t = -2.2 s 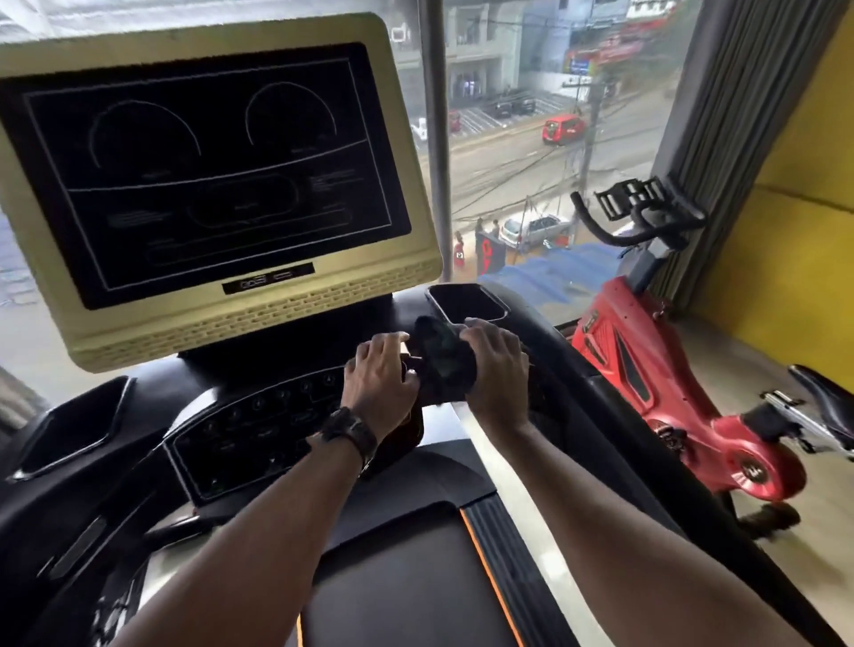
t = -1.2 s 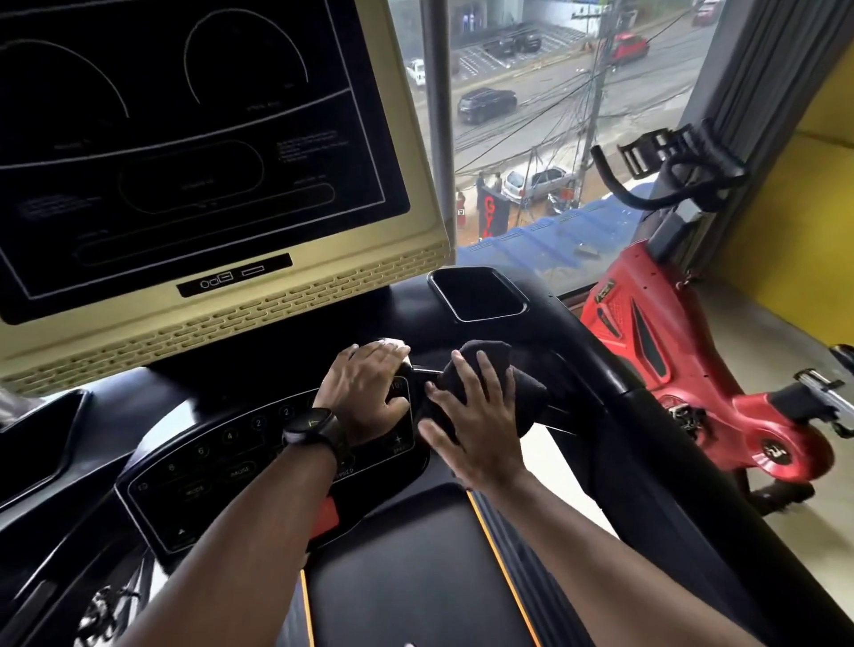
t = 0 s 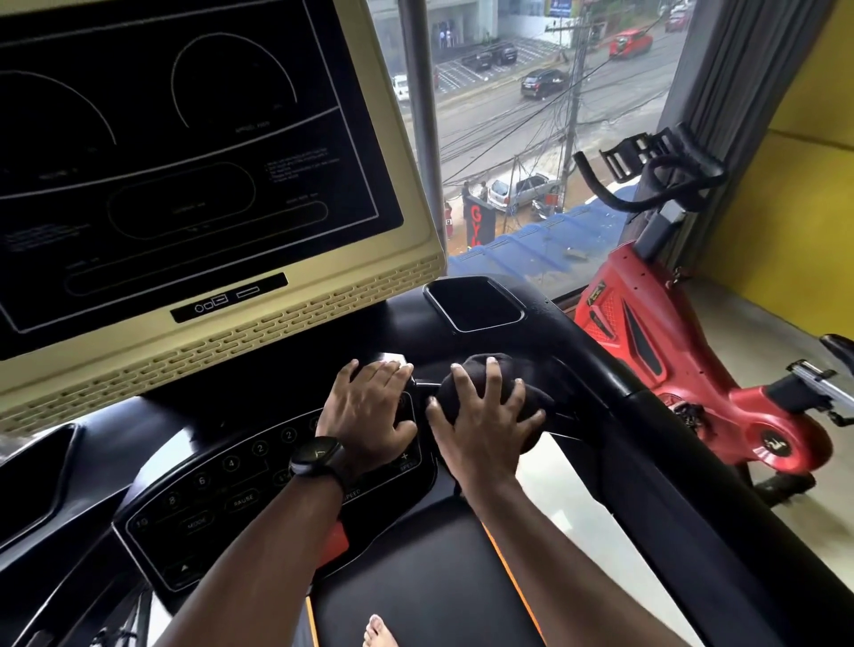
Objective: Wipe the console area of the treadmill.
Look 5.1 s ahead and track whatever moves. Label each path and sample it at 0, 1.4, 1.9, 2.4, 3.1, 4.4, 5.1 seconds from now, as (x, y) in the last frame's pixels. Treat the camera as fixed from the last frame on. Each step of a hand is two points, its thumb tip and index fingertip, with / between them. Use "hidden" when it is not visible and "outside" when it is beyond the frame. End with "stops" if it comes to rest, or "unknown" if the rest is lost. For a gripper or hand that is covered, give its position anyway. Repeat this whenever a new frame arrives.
dark cleaning cloth: (490, 395) (470, 405) (487, 423) (493, 405) (511, 428) (447, 412) (448, 393)
right hand: (431, 405)/(456, 377) (447, 397)/(460, 376) (469, 383)/(475, 371) (477, 404)/(488, 384) (496, 388)/(506, 377) (425, 372)/(440, 374) (423, 400)/(442, 379)

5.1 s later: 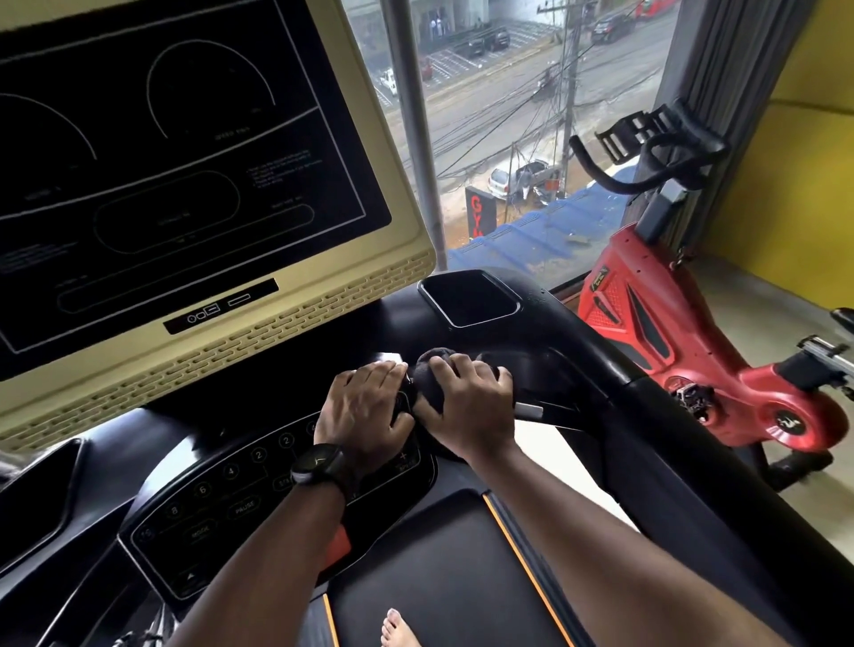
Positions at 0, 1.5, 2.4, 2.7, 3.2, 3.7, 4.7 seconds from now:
dark cleaning cloth: (444, 390) (486, 418) (518, 423) (518, 423) (493, 395) (479, 396) (444, 393)
right hand: (419, 398)/(438, 376) (464, 395)/(470, 364) (493, 382)/(498, 370) (496, 383)/(504, 374) (475, 413)/(489, 380) (462, 402)/(474, 379) (417, 389)/(434, 378)

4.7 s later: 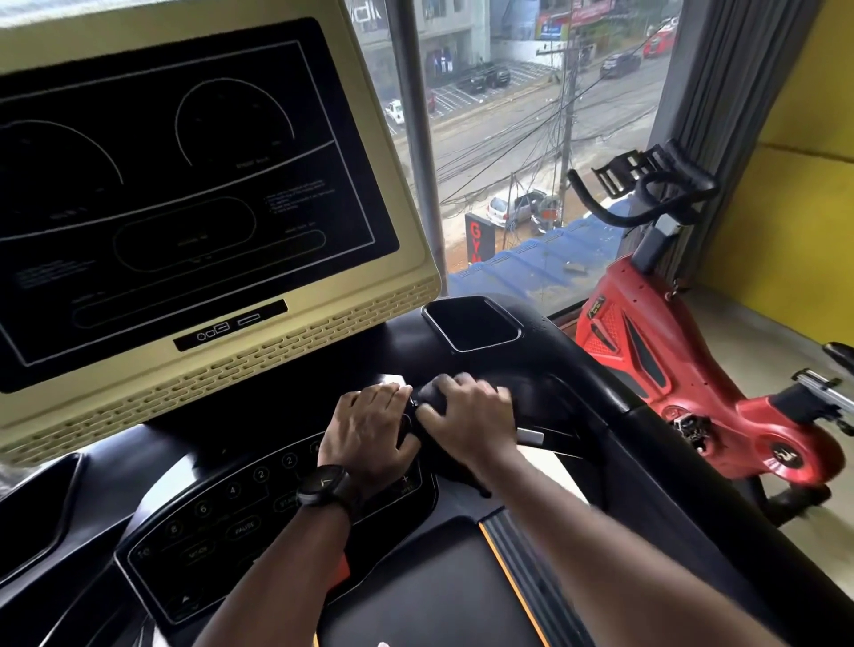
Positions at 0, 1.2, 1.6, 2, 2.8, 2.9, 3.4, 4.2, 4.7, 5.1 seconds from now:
dark cleaning cloth: (447, 416) (463, 422) (486, 423) (515, 421) (430, 354) (434, 353) (420, 347) (434, 350) (446, 359) (418, 342)
left hand: (412, 432)/(403, 392) (411, 432)/(404, 391) (411, 433)/(405, 390) (408, 427)/(407, 390) (405, 378)/(391, 347) (407, 378)/(393, 347) (408, 377)/(392, 345) (412, 379)/(395, 349) (422, 380)/(399, 349) (423, 383)/(395, 347)
right hand: (421, 411)/(437, 401) (444, 415)/(459, 404) (463, 442)/(476, 387) (513, 460)/(505, 400) (415, 382)/(408, 338) (412, 372)/(414, 329) (403, 360)/(403, 326) (416, 382)/(408, 342) (464, 394)/(420, 358) (405, 359)/(394, 331)

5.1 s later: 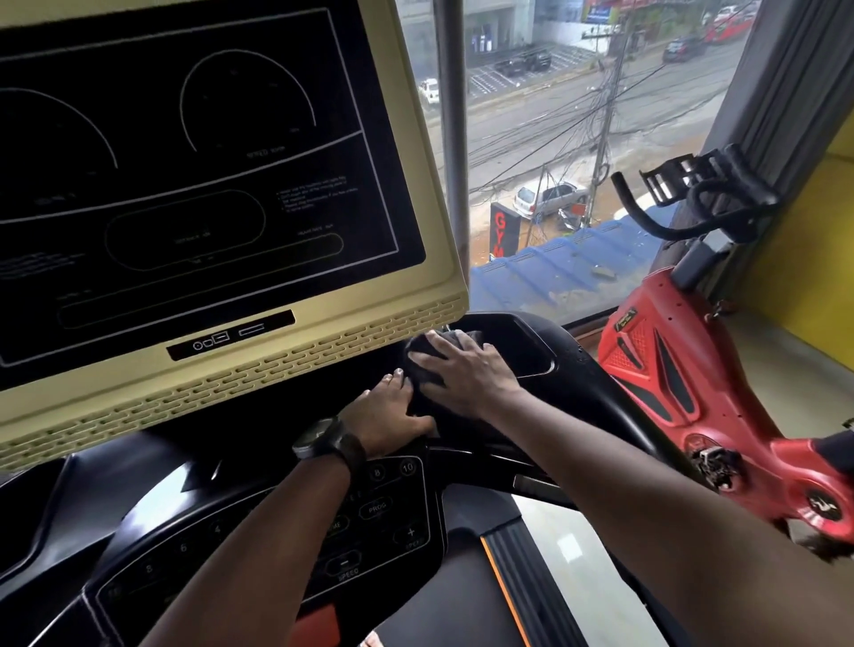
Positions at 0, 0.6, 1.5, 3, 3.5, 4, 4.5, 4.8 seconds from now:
dark cleaning cloth: (436, 364) (452, 373) (486, 396) (513, 404) (495, 400) (472, 396) stops
right hand: (421, 384)/(410, 349) (433, 406)/(428, 361) (506, 429)/(471, 432) (532, 437)/(490, 434) (522, 427)/(481, 434) (498, 420)/(472, 428) (494, 422)/(461, 426) (492, 421)/(458, 424)

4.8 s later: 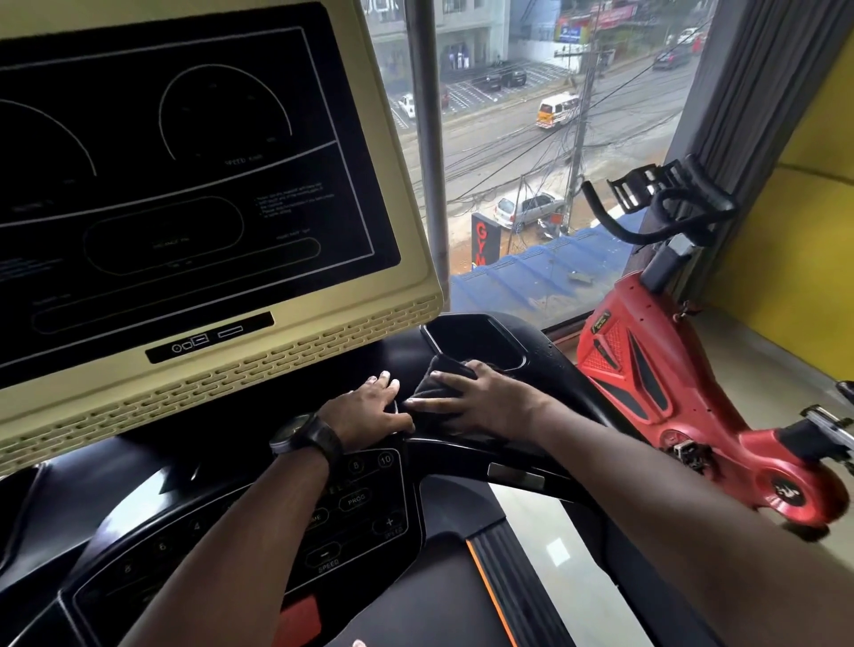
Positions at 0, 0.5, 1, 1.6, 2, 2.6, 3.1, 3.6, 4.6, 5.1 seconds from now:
dark cleaning cloth: (447, 390) (526, 398) (527, 382) (530, 371) (532, 368) (512, 353) (500, 333) (508, 343) (546, 383) (575, 395)
left hand: (413, 420)/(400, 374) (413, 420)/(400, 376) (411, 410)/(407, 372) (435, 418)/(429, 357) (436, 416)/(427, 355) (444, 420)/(431, 352) (442, 417)/(431, 350) stops
right hand: (469, 415)/(436, 419) (529, 424)/(492, 415) (510, 432)/(501, 378) (504, 374)/(519, 337) (508, 378)/(528, 347) (494, 347)/(497, 318) (477, 347)/(485, 313) (491, 340)/(494, 308) (526, 379)/(532, 340) (542, 408)/(566, 365)

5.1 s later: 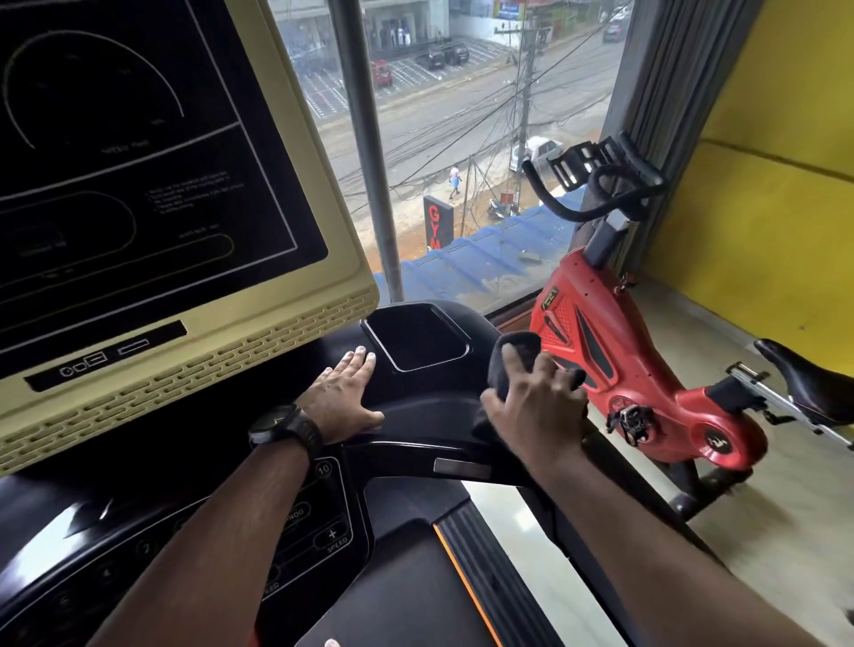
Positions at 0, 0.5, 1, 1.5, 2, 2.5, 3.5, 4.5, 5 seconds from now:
dark cleaning cloth: (518, 380) (505, 376) (491, 360) (462, 363) (449, 395) (474, 377) (471, 354) (442, 352) (448, 339)
right hand: (486, 396)/(508, 350) (476, 403)/(487, 352) (465, 365)/(482, 325) (472, 425)/(434, 372) (465, 423)/(438, 425) (497, 422)/(470, 411) (450, 355)/(454, 318) (410, 387)/(415, 349) (429, 339)/(435, 308)

